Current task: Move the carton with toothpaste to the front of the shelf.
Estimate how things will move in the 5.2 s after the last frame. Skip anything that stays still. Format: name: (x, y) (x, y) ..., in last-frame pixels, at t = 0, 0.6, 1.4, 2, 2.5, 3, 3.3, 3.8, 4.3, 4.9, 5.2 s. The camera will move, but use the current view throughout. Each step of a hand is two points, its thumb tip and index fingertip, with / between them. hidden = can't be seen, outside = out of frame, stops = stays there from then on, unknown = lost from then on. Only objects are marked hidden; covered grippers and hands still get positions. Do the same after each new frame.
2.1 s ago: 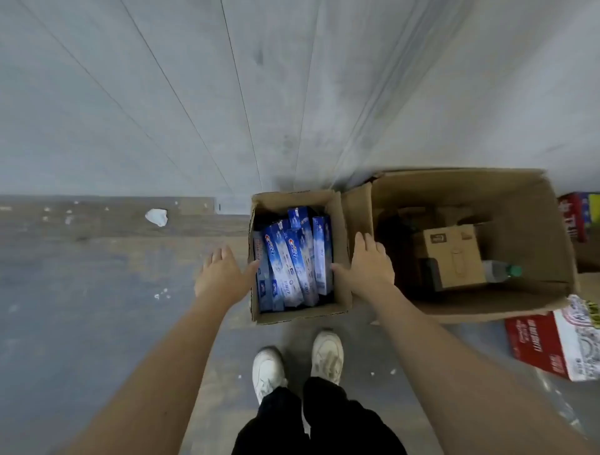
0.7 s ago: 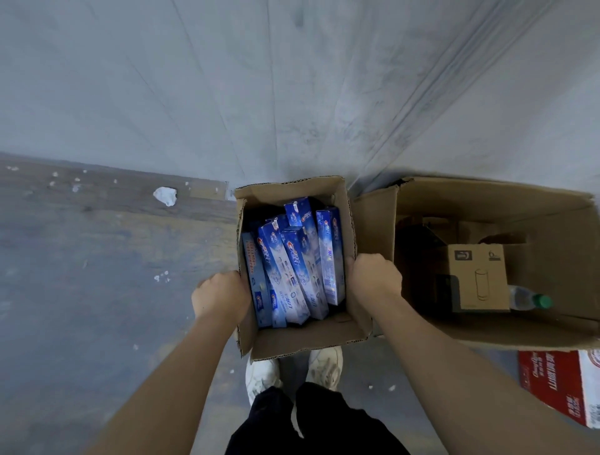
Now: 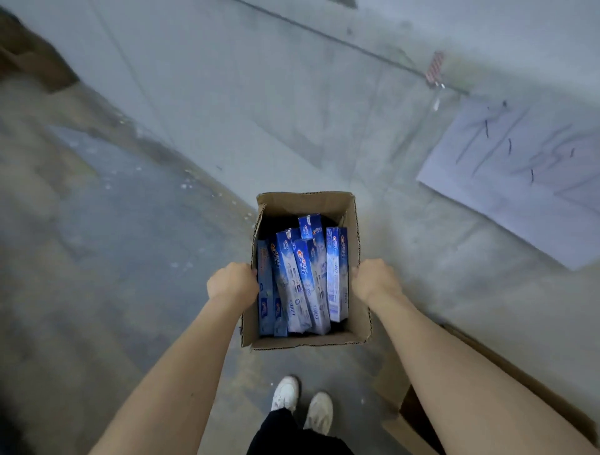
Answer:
small open cardboard carton: (306, 270) (125, 262) outside outside outside outside outside outside outside outside outside
blue and white toothpaste box: (292, 281) (122, 282) outside outside outside outside outside outside outside outside outside
blue and white toothpaste box: (311, 286) (147, 274) (1, 186) outside outside outside outside outside outside outside outside
blue and white toothpaste box: (316, 244) (117, 230) outside outside outside outside outside outside outside outside outside
left hand: (250, 267)/(245, 280) (52, 283)/(59, 291) outside outside outside outside outside outside outside outside outside
right hand: (359, 268)/(362, 274) (177, 228)/(186, 228) (13, 138)/(24, 143) outside outside outside outside outside outside outside outside

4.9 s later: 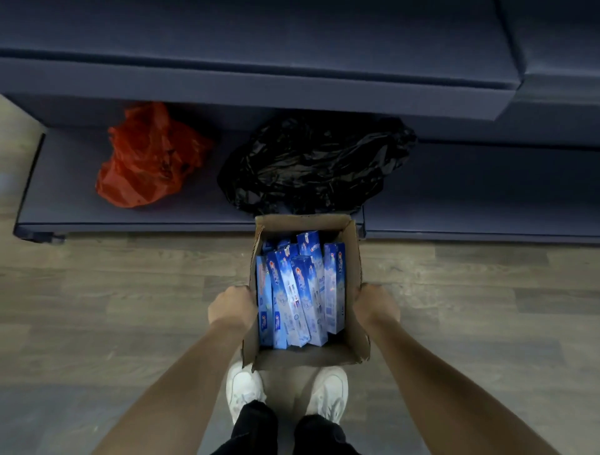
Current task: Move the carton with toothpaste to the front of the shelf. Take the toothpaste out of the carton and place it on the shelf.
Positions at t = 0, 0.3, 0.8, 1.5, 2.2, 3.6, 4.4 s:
blue and white toothpaste box: (288, 297) (289, 293) (297, 302) (285, 285) (290, 296) hidden hidden
blue and white toothpaste box: (309, 300) (311, 297) (317, 295) (311, 292) (322, 287) hidden hidden
left hand: (245, 291)/(245, 297) (256, 281)/(247, 292) (277, 291)/(299, 251) (294, 286)/(307, 277) (293, 283)/(309, 277) unknown
right hand: (363, 288)/(361, 295) (366, 282)/(366, 291) (338, 290)/(355, 267) (316, 300)/(325, 283) (313, 300)/(333, 286) unknown

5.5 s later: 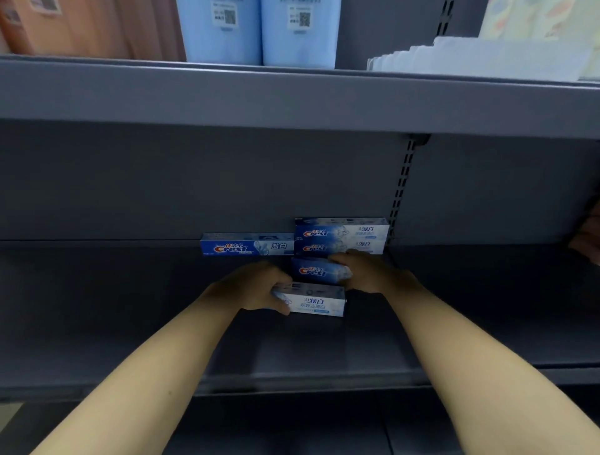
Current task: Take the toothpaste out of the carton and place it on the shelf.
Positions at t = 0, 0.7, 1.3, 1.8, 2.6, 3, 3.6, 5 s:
blue and white toothpaste box: (298, 297) (350, 298) (346, 297) (345, 282) (342, 265) (341, 264) (346, 267) (346, 267)
blue and white toothpaste box: (333, 273) (356, 276) (346, 272) (343, 262) (342, 248) stops
left hand: (290, 310)/(286, 297) (351, 307)/(350, 279) (316, 303)/(326, 247) (321, 281)/(317, 261) (322, 261)/(319, 247) (321, 261)/(318, 245) (372, 313)/(353, 288) outside
right hand: (337, 286)/(328, 256) (379, 264)/(387, 273) (361, 304)/(361, 256) (361, 290)/(358, 257) (363, 265)/(363, 245) (362, 263)/(362, 245) (392, 309)/(384, 286) outside

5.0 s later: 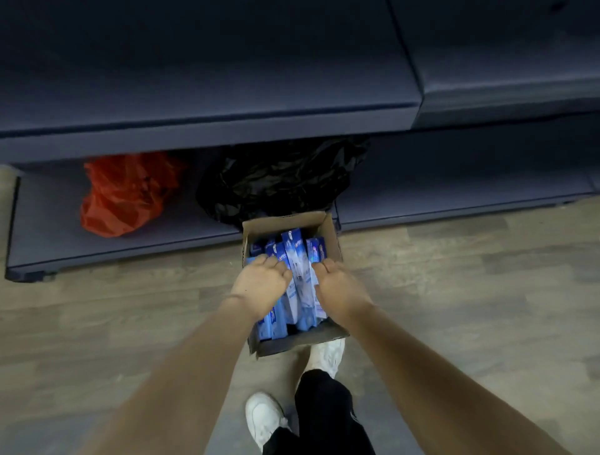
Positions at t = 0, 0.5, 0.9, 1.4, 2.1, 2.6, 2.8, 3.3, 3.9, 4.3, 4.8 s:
blue and white toothpaste box: (284, 283) (284, 283) (284, 284) (284, 283) (278, 292) (253, 298) (223, 301) hidden hidden hidden hidden
blue and white toothpaste box: (300, 277) (300, 277) (298, 274) (305, 282) (311, 279) (299, 286) (305, 291) hidden hidden hidden hidden
left hand: (263, 282)/(282, 267) (285, 284)/(294, 277) (265, 300)/(272, 291) (276, 285)/(289, 273) (282, 284)/(288, 270) (254, 286)/(272, 271) (210, 289)/(241, 262) unknown
right hand: (319, 280)/(312, 258) (297, 259)/(301, 235) (284, 249)/(302, 235) (293, 274)/(305, 257) (300, 267)/(311, 254) (279, 267)/(294, 253) (260, 262)/(272, 237) unknown

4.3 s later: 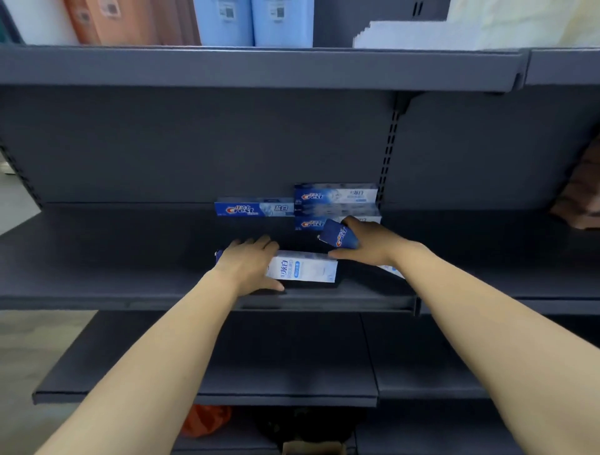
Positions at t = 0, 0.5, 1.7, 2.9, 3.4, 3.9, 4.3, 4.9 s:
blue and white toothpaste box: (364, 248) (330, 235) (346, 249) (339, 240) (341, 249) (338, 217) (334, 207) (336, 203)
left hand: (285, 283)/(279, 243) (291, 258)/(282, 243) (309, 219)/(298, 236) (306, 238)/(309, 228) (310, 240)/(309, 218) (312, 212)/(310, 199) (309, 209)/(313, 189) (324, 210)/(320, 185)
right hand: (328, 253)/(341, 229) (303, 231)/(311, 217) (370, 235)/(380, 248) (357, 244)/(363, 244) (350, 236)/(354, 219) (361, 219)/(357, 206) (367, 206)/(359, 192) (361, 201)/(353, 188)

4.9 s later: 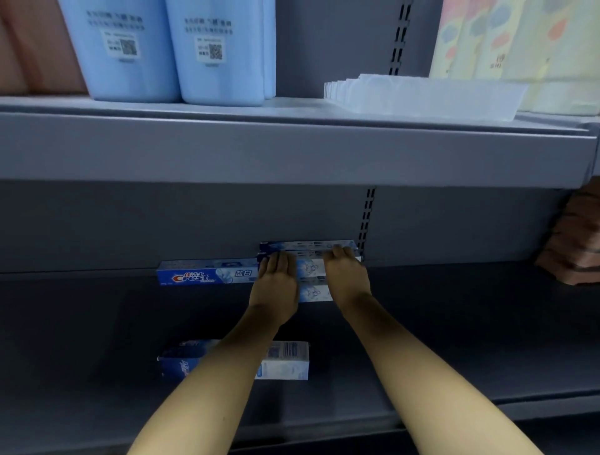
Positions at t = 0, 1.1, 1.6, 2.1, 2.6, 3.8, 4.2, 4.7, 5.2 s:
blue and white toothpaste box: (234, 361) (241, 365) (253, 369) (278, 344) (286, 341) (317, 275) (316, 280) (316, 280) hidden
left hand: (296, 280)/(290, 247) (229, 325)/(212, 334) (244, 332)/(232, 347) (266, 351)/(270, 313) (271, 344)/(275, 319) (296, 269)/(303, 261) (312, 287)/(306, 251) (340, 406)/(334, 369) outside
right hand: (340, 268)/(329, 249) (260, 359)/(287, 364) (282, 381)/(268, 337) (306, 333)/(308, 315) (310, 348)/(307, 325) (353, 270)/(344, 264) (342, 287)/(348, 255) (362, 400)/(351, 378) outside

